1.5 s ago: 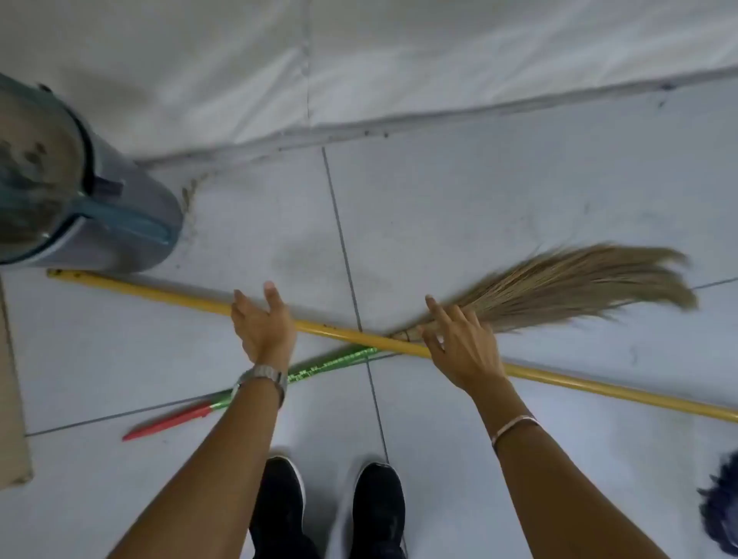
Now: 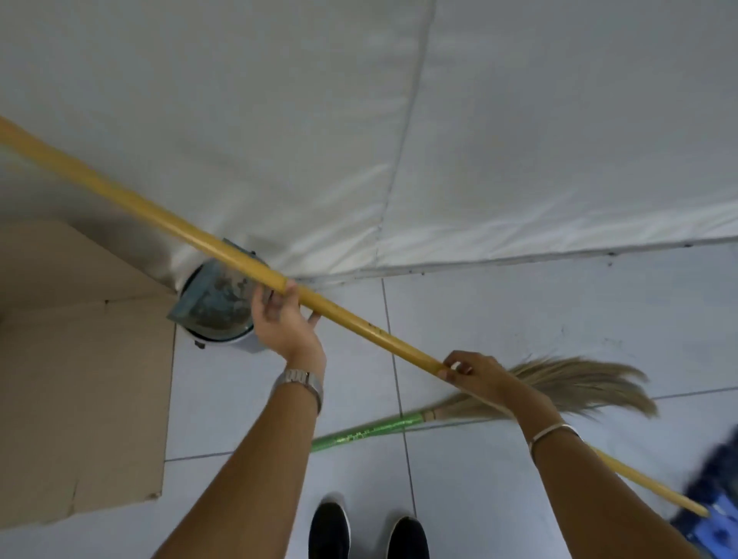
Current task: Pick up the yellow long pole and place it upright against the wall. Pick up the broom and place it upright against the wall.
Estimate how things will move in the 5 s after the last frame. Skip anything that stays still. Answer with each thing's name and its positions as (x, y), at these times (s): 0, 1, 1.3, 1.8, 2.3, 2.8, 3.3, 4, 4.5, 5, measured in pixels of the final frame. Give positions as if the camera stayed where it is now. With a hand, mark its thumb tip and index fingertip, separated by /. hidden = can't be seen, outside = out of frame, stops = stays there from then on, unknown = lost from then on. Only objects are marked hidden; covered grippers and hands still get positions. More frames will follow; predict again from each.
yellow-handled dust mop: (415, 356) hidden hidden hidden hidden hidden hidden hidden (122, 317) (122, 317)

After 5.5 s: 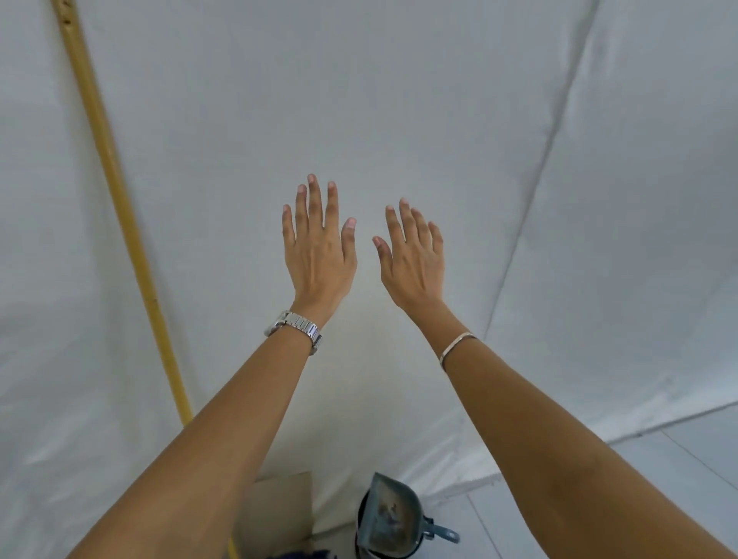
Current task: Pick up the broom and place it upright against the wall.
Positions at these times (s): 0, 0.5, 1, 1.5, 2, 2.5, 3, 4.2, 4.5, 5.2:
grass broom with red and green handle: hidden outside outside outside outside outside outside (538, 426) (526, 429) (285, 557)
left hand: (348, 219)/(327, 183) (582, 303)/(553, 267) (570, 371)/(542, 349) (539, 505)/(515, 492) outside outside outside (520, 302)/(519, 299) (498, 268)/(493, 262) (228, 322)/(223, 308)
right hand: (381, 238)/(394, 211) (617, 299)/(620, 273) (598, 375)/(596, 354) (561, 500)/(554, 485) outside outside outside (507, 393)/(519, 390) (475, 380)/(486, 380) (247, 471)/(259, 462)

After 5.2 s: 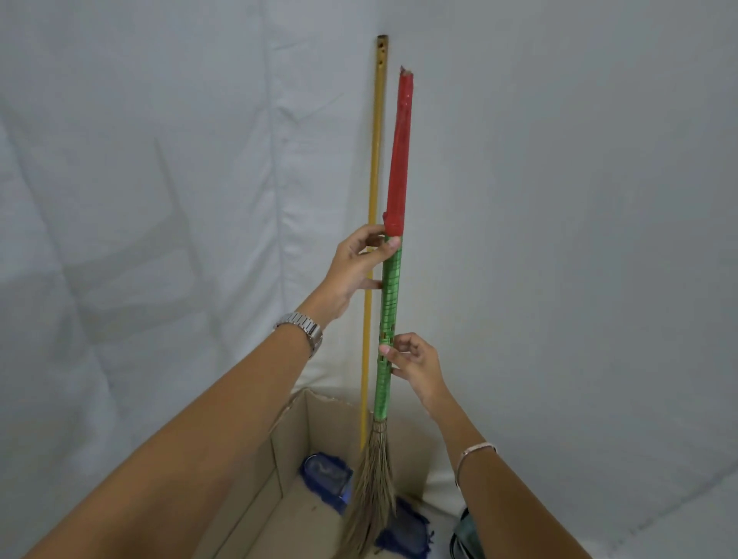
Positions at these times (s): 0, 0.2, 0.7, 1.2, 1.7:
grass broom with red and green handle: (382, 398) (341, 382) (297, 351) (290, 364) (290, 363)
left hand: (396, 240)/(397, 233) (345, 239)/(346, 234) (302, 271)/(304, 267) (292, 306)/(288, 304) (290, 313)/(290, 310)
right hand: (381, 348)/(389, 347) (344, 341)/(351, 339) (303, 341)/(310, 339) (295, 359)/(299, 356) (295, 362)/(297, 356)

